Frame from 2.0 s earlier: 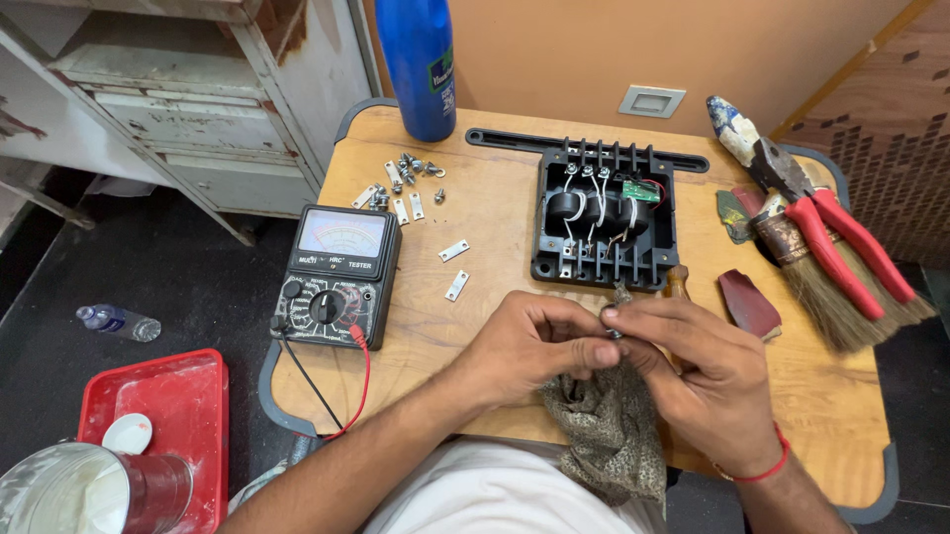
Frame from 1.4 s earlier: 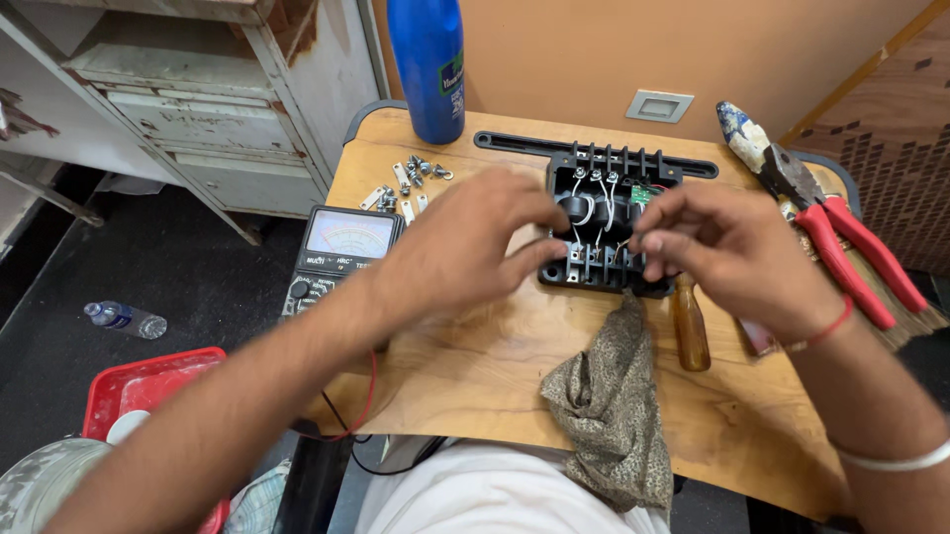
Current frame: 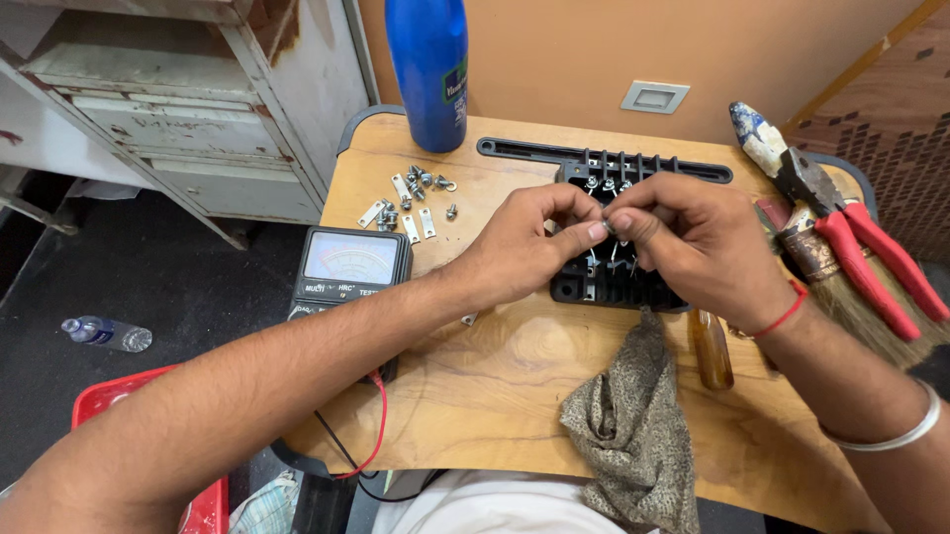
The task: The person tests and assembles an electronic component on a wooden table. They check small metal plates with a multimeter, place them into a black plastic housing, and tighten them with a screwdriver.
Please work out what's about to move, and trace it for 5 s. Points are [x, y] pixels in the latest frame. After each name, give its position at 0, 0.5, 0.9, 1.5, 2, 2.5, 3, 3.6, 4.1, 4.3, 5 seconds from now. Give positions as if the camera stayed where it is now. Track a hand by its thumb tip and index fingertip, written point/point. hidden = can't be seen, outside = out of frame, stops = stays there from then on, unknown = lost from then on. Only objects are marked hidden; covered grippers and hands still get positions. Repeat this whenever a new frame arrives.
small silver screw with washer: [607, 225] [608, 241] [597, 260] hidden hidden hidden hidden hidden hidden hidden hidden
left hand: [602, 232]/[597, 231] [594, 260]/[592, 245] [557, 259]/[567, 257] [553, 261]/[566, 257] [553, 264]/[564, 260] [554, 266]/[563, 261] [591, 310]/[575, 238] [588, 309]/[577, 237] [585, 310]/[577, 248] stops
right hand: [617, 218]/[615, 219] [615, 255]/[613, 240] [606, 270]/[605, 254] [603, 265]/[609, 251] [607, 266]/[599, 251] [605, 266]/[598, 251] [603, 272]/[602, 254] [598, 271]/[608, 257] [598, 269]/[600, 257] [599, 270]/[601, 258] [593, 271]/[590, 259]

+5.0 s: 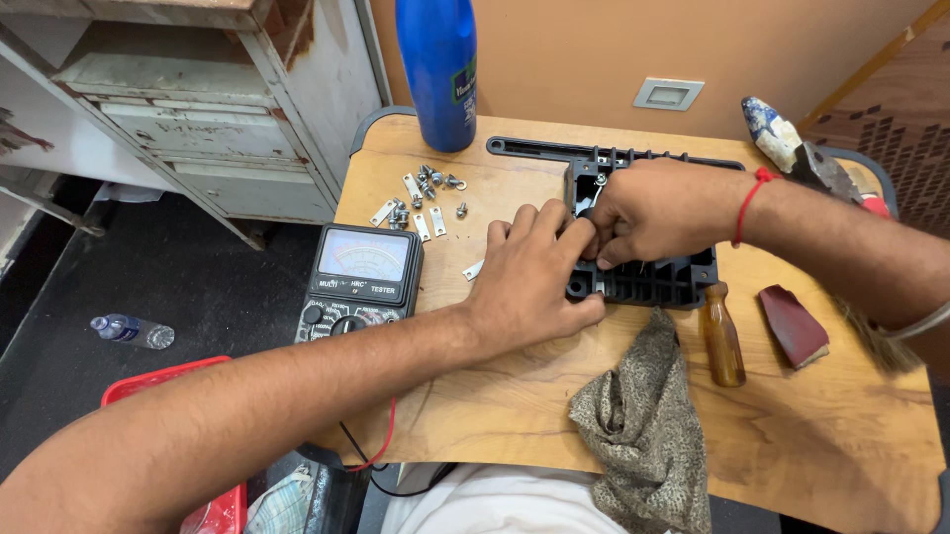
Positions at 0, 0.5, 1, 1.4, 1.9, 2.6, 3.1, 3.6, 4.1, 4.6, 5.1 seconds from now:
right hand: [601, 267]/[597, 255] [609, 269]/[609, 258] [602, 269]/[607, 259] [610, 265]/[626, 253] [602, 261]/[616, 252] [609, 262]/[617, 250] [614, 271]/[615, 257] stops

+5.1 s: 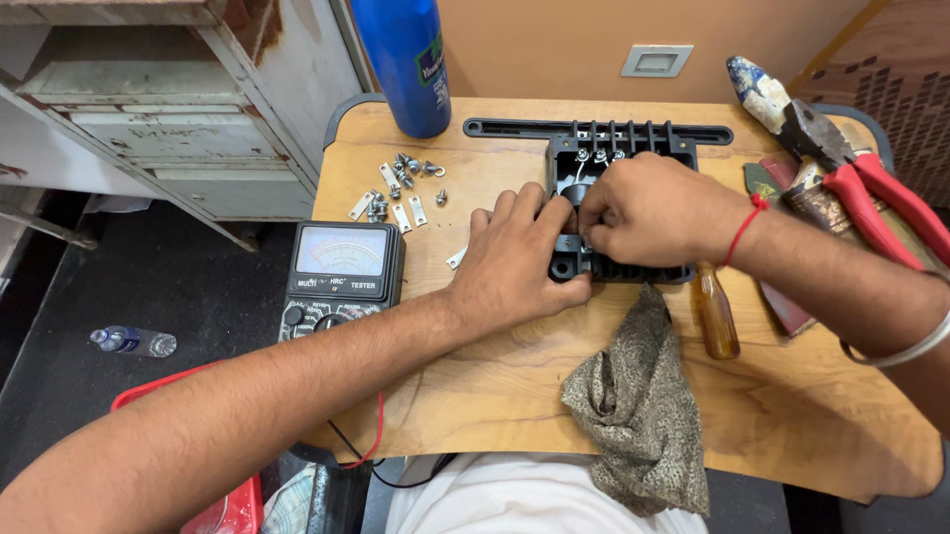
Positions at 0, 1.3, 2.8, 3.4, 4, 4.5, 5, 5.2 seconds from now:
left hand: [579, 289]/[563, 222] [579, 293]/[575, 232] [578, 285]/[564, 241] stops

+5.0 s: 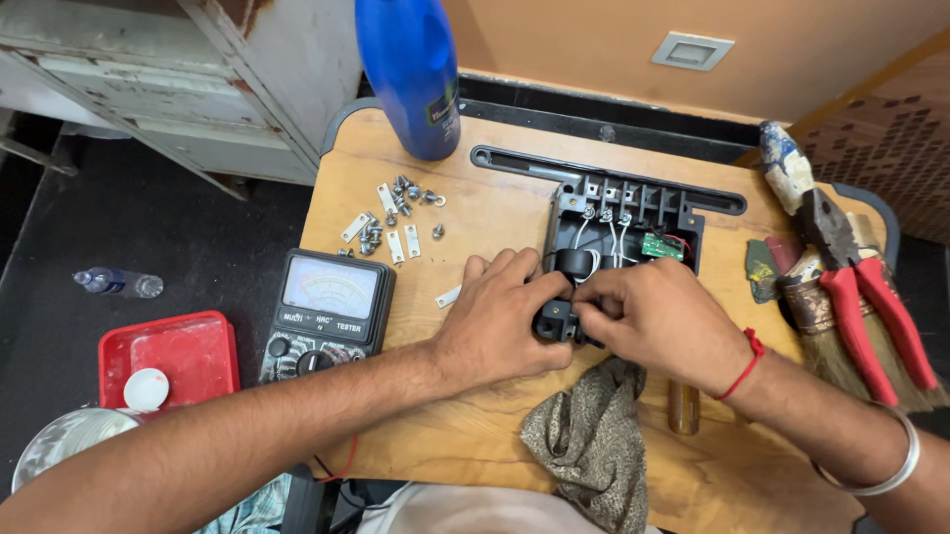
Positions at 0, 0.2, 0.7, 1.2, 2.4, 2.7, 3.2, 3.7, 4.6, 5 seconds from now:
right hand: [585, 316]/[579, 300] [579, 317]/[579, 299] [584, 315]/[582, 304] [583, 314]/[595, 306] [573, 315]/[617, 315] [570, 325]/[614, 313] [584, 330]/[576, 313] [585, 327]/[591, 318] [581, 320]/[583, 312] [587, 316]/[583, 311]

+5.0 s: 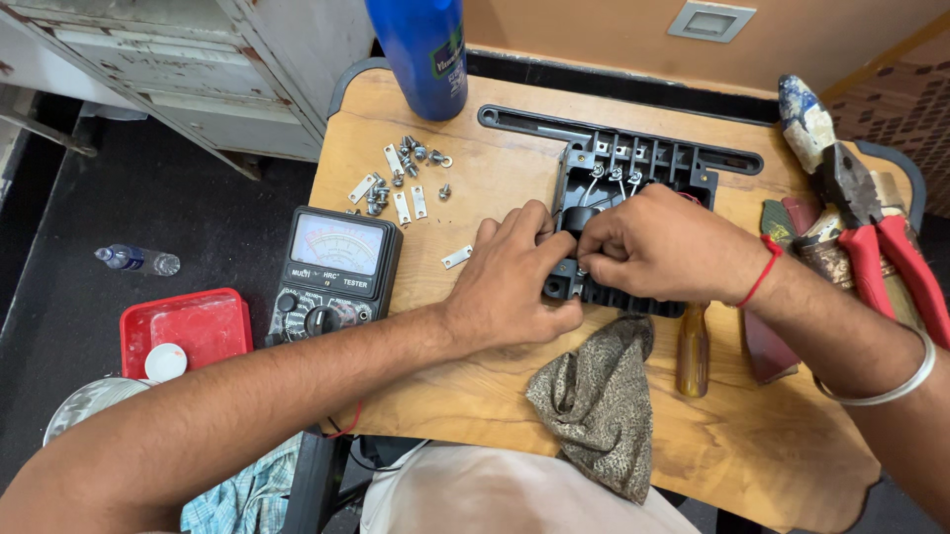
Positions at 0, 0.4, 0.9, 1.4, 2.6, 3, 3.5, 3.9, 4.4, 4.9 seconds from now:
small silver screw with washer: [582, 270] [582, 269] [585, 265] [583, 267] [615, 347] [607, 362] [595, 334] [623, 315] [643, 286] [630, 290]
left hand: [570, 310]/[565, 258] [568, 311]/[569, 259] [567, 312]/[571, 257] [569, 286]/[577, 254] [604, 346]/[613, 320] [594, 359]/[607, 325] [578, 331]/[578, 315] [592, 346]/[576, 283] [569, 317]/[562, 270] [567, 316]/[581, 259]
right hand: [592, 264]/[589, 260] [588, 263]/[590, 258] [589, 262]/[584, 252] [603, 278]/[597, 258] [624, 343]/[631, 329] [615, 361]/[619, 343] [599, 351]/[611, 330] [630, 324]/[650, 319] [648, 294]/[665, 285] [634, 301]/[648, 287]

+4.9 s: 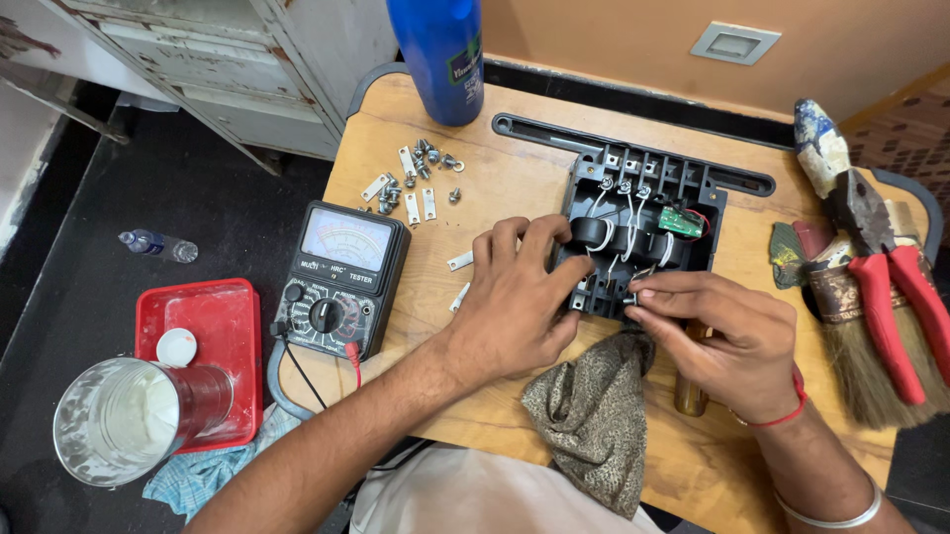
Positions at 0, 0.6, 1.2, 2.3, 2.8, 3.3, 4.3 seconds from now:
small silver screw with washer: [631, 300] [629, 297] [628, 293] [632, 289] [635, 294] [674, 294] [617, 293]
small metal terminal plate: [579, 295] [579, 295] [579, 295] [581, 301] [589, 322] [601, 354] [593, 312]
left hand: [568, 323]/[584, 267] [571, 319]/[575, 267] [560, 321]/[581, 271] [561, 339]/[570, 323] [567, 357]/[570, 343] [568, 372]/[594, 353] [564, 344]/[577, 326]
right hand: [635, 311]/[649, 298] [632, 311]/[646, 298] [629, 303]/[647, 296] [634, 300]/[649, 295] [634, 302]/[649, 298] [677, 301]/[685, 292] [626, 308]/[629, 300]

